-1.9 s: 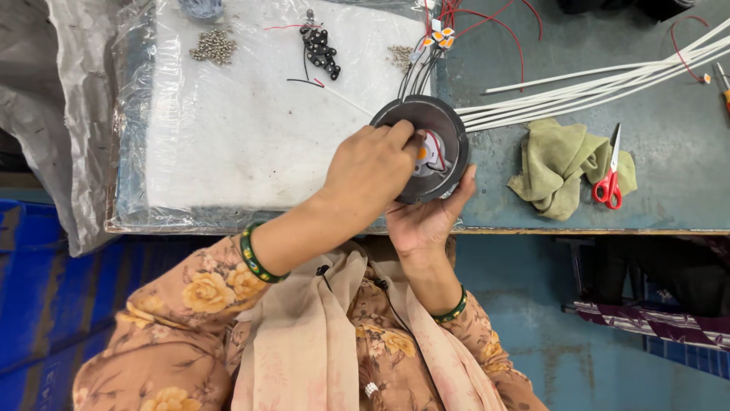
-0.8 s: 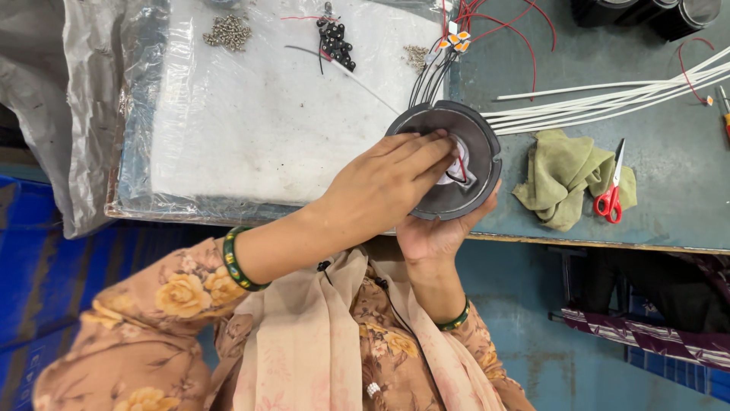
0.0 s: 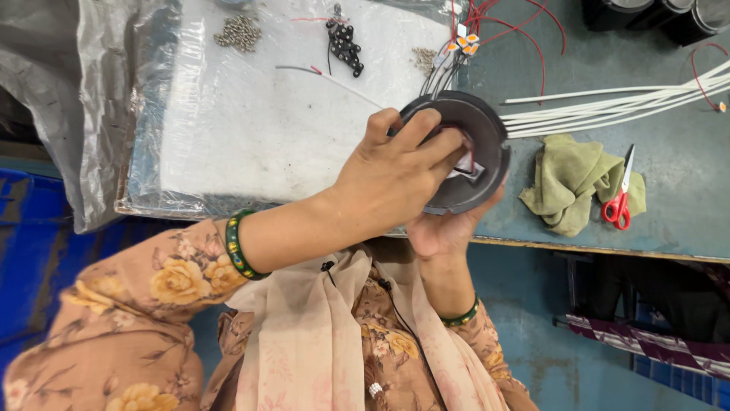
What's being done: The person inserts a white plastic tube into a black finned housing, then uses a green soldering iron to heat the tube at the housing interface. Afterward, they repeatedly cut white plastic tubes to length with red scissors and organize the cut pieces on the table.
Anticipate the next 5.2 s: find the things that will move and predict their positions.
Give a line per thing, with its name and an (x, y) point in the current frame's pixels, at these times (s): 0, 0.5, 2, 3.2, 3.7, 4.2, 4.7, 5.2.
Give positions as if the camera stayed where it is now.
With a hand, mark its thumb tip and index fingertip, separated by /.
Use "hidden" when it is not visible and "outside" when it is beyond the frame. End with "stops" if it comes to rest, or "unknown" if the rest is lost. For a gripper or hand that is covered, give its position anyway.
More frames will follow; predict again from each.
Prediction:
black finned lamp housing: (452, 152) (456, 163) (359, 148) (358, 145) (358, 128) stops
left hand: (433, 175)/(456, 148) (440, 186)/(456, 161) (368, 176)/(331, 119) (329, 84)/(331, 72) (340, 147)/(347, 134) (340, 153)/(349, 143) (343, 159)/(347, 155) (353, 155)/(355, 150)
right hand: (508, 182)/(461, 138) (476, 174)/(443, 145) (346, 198)/(359, 148) (344, 186)/(361, 144) (338, 176)/(351, 131) (334, 181)/(349, 134) (332, 181)/(348, 135) unknown

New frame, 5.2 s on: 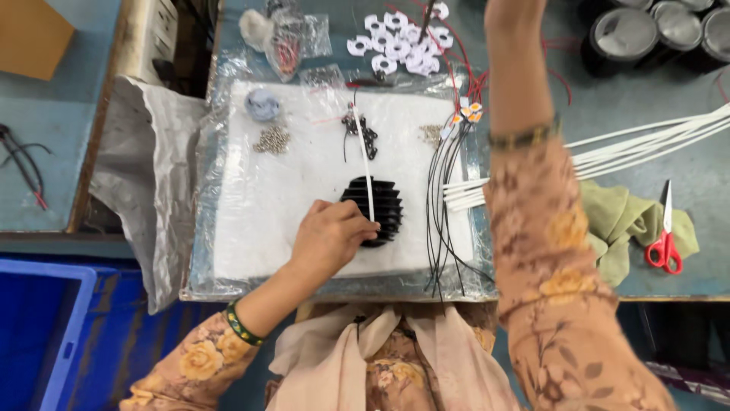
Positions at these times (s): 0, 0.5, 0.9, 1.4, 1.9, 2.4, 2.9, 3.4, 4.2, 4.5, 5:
black finned lamp housing: (372, 210) (372, 209) (371, 208) (371, 209) (377, 208) (378, 207) (382, 205) (384, 204) (388, 208) stops
green electric screwdriver: hidden (519, 118) (506, 167) (495, 186) (492, 188) (502, 189) (509, 182) (513, 175) (452, 194) (443, 214) (561, 210)
small black cable clamp: (376, 232) (380, 231) (383, 230) (384, 229) (391, 231) (393, 229) (393, 224) (394, 223) (398, 230) stops
left hand: (372, 233)/(374, 228) (378, 235)/(375, 232) (377, 233)/(373, 231) (375, 237)/(372, 229) (384, 239)/(379, 232) (385, 235)/(382, 228) (399, 258)/(399, 227) (398, 252)/(398, 225) (398, 252)/(379, 177) (399, 252)/(383, 184) (396, 247)/(380, 182)

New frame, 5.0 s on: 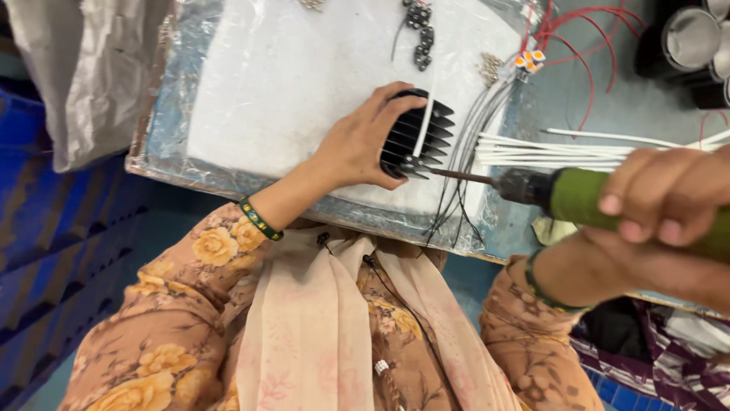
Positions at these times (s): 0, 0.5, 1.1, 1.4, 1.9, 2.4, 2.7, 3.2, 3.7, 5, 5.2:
black finned lamp housing: (414, 135) (413, 134) (414, 135) (413, 136) (418, 150) (421, 129) (421, 104) (403, 138) (409, 142) (418, 150) (419, 156)
green electric screwdriver: (605, 201) (589, 193) (582, 189) (580, 185) (540, 163) (635, 175) (655, 228) (654, 216) (602, 193) (581, 204) (556, 216)
small black cable clamp: (414, 161) (413, 160) (413, 161) (412, 161) (418, 181) (422, 148) (442, 88) (399, 160) (411, 169) (421, 181) (422, 189)
left hand: (402, 179)/(419, 102) (399, 181)/(417, 101) (399, 182)/(417, 101) (399, 182)/(418, 103) (402, 197)/(423, 116) (412, 170)/(423, 87) (423, 133)/(422, 50) (401, 182)/(409, 98) (402, 189)/(412, 108) (409, 195)/(422, 116) (409, 202)/(424, 122)
right hand: (725, 242)/(684, 229) outside/(692, 186) outside/(663, 209) outside/(674, 189) (693, 238)/(665, 217) outside outside outside/(695, 226) outside/(691, 211) (614, 214)/(649, 210) (633, 286)/(656, 271)

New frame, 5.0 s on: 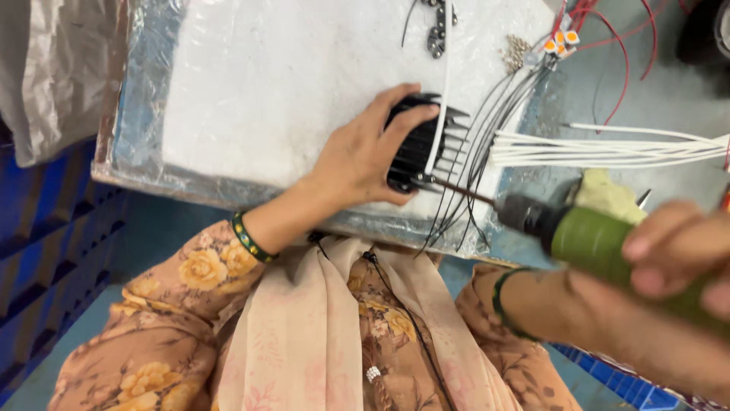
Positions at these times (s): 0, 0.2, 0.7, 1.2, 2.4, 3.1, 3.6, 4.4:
black finned lamp housing: (423, 144) (425, 152) (424, 157) (425, 157) (427, 151) (435, 105) (433, 123) outside
green electric screwdriver: (610, 251) (579, 261) (566, 271) (560, 267) (629, 248) (685, 279) outside outside
small black cable clamp: (425, 179) (426, 189) (427, 197) (426, 198) (430, 187) (456, 95) (417, 156) hidden
left hand: (411, 190)/(430, 108) (411, 200)/(432, 116) (413, 214)/(433, 124) (423, 212)/(432, 126) (415, 201)/(432, 115) (439, 141)/(429, 40) (415, 167)/(444, 80) (383, 193)/(388, 146)
right hand: (645, 255)/(686, 254) (651, 327)/(679, 314) (644, 351)/(678, 328) (656, 360)/(693, 328) outside outside (641, 185)/(654, 125) outside

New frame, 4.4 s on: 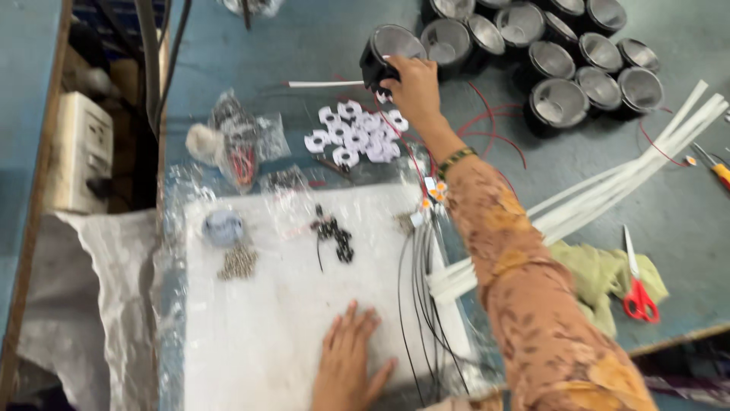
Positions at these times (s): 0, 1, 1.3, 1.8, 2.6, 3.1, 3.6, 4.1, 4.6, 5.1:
red-handled scissors: (636, 285) (636, 285) (636, 285) (636, 285) (636, 285) (620, 280) (667, 336) (506, 376) (496, 369) (486, 365)
white plastic tube: (599, 177) (599, 177) (599, 177) (599, 177) (559, 237) (489, 257) (496, 235) (541, 246) (473, 278) (457, 278)
left hand: (392, 363)/(374, 322) (375, 355)/(372, 323) (364, 328)/(364, 307) (474, 237)/(469, 227) (447, 256)/(444, 255) (375, 293)/(371, 275) (458, 258)/(453, 246) (450, 275)/(450, 267) (430, 264)/(437, 265) (335, 279)/(340, 265)
right hand: (379, 81)/(386, 56) (543, 217)/(545, 207) (607, 343)/(600, 336) (512, 309)/(509, 306) (621, 309)/(629, 305) (597, 296)/(622, 289) (622, 339)/(628, 312) (503, 401)/(472, 348) (491, 388)/(476, 351) (485, 380)/(470, 347)

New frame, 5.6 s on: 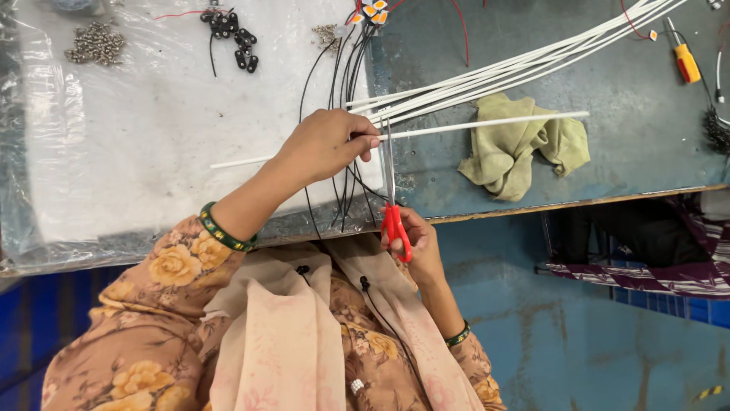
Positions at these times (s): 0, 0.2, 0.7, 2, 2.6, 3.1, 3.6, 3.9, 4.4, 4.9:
red-handled scissors: (392, 208) (398, 204) (398, 201) (382, 188) (469, 208) (508, 249) (524, 214) (508, 195) (506, 187) (530, 167)
white plastic tube: (399, 135) (384, 143) (383, 154) (376, 140) (458, 149) (458, 149) (458, 149) (460, 150) (471, 145) (505, 166)
short white plastic tube piece: hidden hidden hidden hidden (389, 123) (462, 140) (445, 133) (433, 140) (449, 145) (494, 154)
left hand: (376, 139)/(378, 141) (369, 148)/(376, 148) (370, 157)/(382, 154) (368, 140)/(366, 149) (447, 107)/(444, 112) (505, 115)/(497, 119) (415, 124)/(413, 120) (403, 143)/(402, 137) (415, 155)/(416, 155) (422, 176)/(426, 177)
right hand: (394, 242)/(385, 209) (410, 243)/(386, 207) (411, 240)/(388, 205) (377, 215)/(374, 199) (472, 241)/(446, 204) (494, 261)/(482, 241) (479, 209)/(504, 200) (467, 187)/(486, 180) (467, 180)/(486, 175) (485, 158)/(507, 150)

